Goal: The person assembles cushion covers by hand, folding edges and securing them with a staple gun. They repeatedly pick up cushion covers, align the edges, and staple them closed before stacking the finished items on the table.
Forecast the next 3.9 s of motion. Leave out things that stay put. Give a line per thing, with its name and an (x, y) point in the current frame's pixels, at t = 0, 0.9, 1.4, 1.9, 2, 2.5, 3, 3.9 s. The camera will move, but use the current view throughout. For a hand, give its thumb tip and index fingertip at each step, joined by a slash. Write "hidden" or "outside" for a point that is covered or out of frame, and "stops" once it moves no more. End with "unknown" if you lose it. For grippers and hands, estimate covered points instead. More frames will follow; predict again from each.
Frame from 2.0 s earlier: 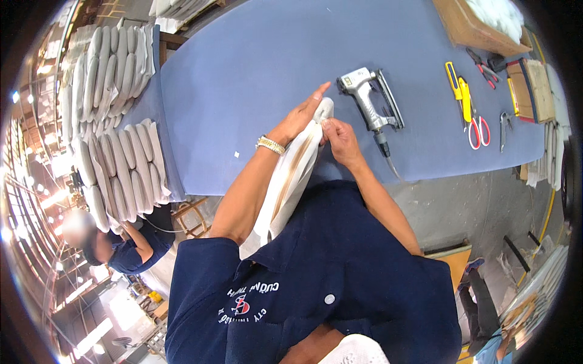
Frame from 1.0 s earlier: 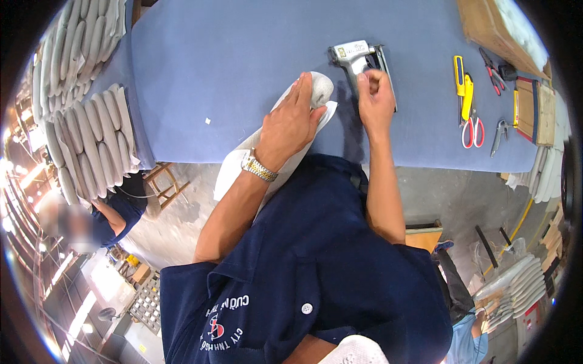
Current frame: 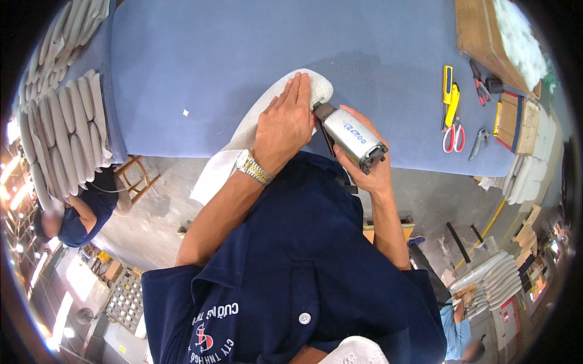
light grey fabric-covered cushion: (255, 132) (255, 127) (255, 128) (258, 126) (257, 128) (261, 139) (275, 150) (168, 170)
silver pneumatic staple gun: (349, 136) (345, 136) (343, 142) (347, 144) (350, 143) (378, 128) (382, 111) (382, 111)
left hand: (310, 113)/(303, 77) (304, 111)/(298, 75) (304, 117)/(301, 82) (310, 114)/(306, 83) (310, 113)/(306, 83) (319, 110)/(309, 73) (331, 84)/(316, 96) (55, 201)/(88, 175)
right hand: (337, 149)/(343, 111) (335, 147)/(340, 106) (336, 152)/(338, 112) (337, 151)/(338, 113) (339, 148)/(339, 113) (367, 135)/(380, 107) (310, 143)/(308, 124) (445, 129)/(455, 117)

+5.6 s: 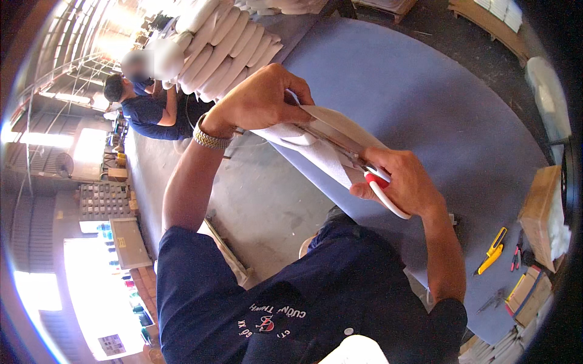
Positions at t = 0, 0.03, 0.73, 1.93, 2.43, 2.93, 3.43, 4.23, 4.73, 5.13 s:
light grey fabric-covered cushion: (323, 141) (323, 141) (328, 151) (332, 144) (328, 145) (326, 143) (333, 139) (359, 121) (385, 120) (385, 116)
red and white scissors: (369, 175) (368, 175) (362, 175) (367, 176) (364, 175) (363, 172) (383, 178) (467, 217) stops
left hand: (306, 121)/(307, 112) (304, 121)/(305, 113) (308, 136)/(309, 125) (326, 123)/(321, 115) (316, 119)/(314, 115) (321, 117)/(317, 115) (331, 102)/(320, 101) (414, 77)/(394, 76) (460, 82)/(427, 80) (467, 79)/(433, 75)
right hand: (350, 196)/(365, 163) (350, 197)/(364, 164) (343, 199)/(359, 171) (345, 189)/(358, 162) (342, 194)/(358, 166) (341, 191)/(358, 163) (370, 193)/(381, 160) (401, 103)/(409, 89) (427, 100)/(430, 97) (434, 96)/(436, 97)

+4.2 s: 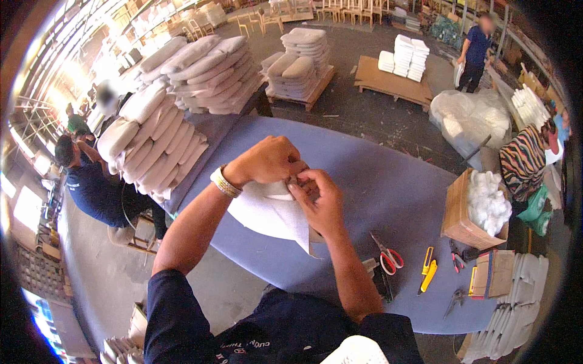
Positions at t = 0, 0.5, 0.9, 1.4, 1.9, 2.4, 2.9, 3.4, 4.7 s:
light grey fabric-covered cushion: (271, 207) (292, 202) (292, 200) (288, 201) (287, 194) (296, 187) (301, 183) (266, 215) (266, 209)
left hand: (305, 165)/(292, 168) (341, 158)/(317, 165) (347, 154)/(322, 160) (343, 147)/(322, 157) (334, 139)/(319, 146) (334, 120)/(320, 120) (338, 129)/(325, 127) (270, 187)/(252, 186) (248, 271)/(253, 270)
right hand: (299, 187)/(304, 175) (321, 180)/(323, 177) (327, 175)/(328, 175) (334, 176)/(335, 173) (315, 167)/(319, 162) (334, 212)/(339, 211) (319, 272)/(328, 268) (257, 251)/(283, 225) (254, 287)/(261, 290)

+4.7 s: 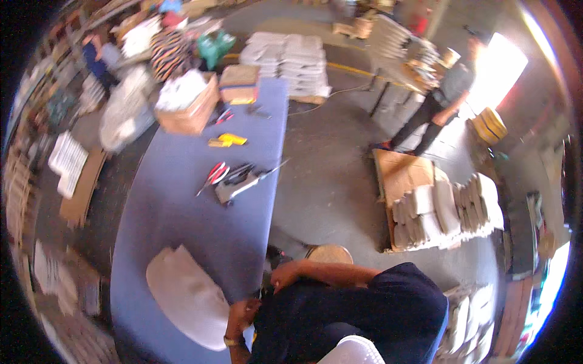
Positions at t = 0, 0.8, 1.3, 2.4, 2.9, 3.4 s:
black waist pouch: hidden hidden hidden outside outside (193, 355)
left hand: (259, 303)/(257, 301) (272, 346)/(271, 343) (255, 341)/(255, 338) outside outside/(193, 362) (153, 340)/(141, 339)
right hand: (276, 295)/(278, 289) (289, 292)/(289, 291) (296, 284)/(296, 284) (319, 263)/(317, 254) unknown

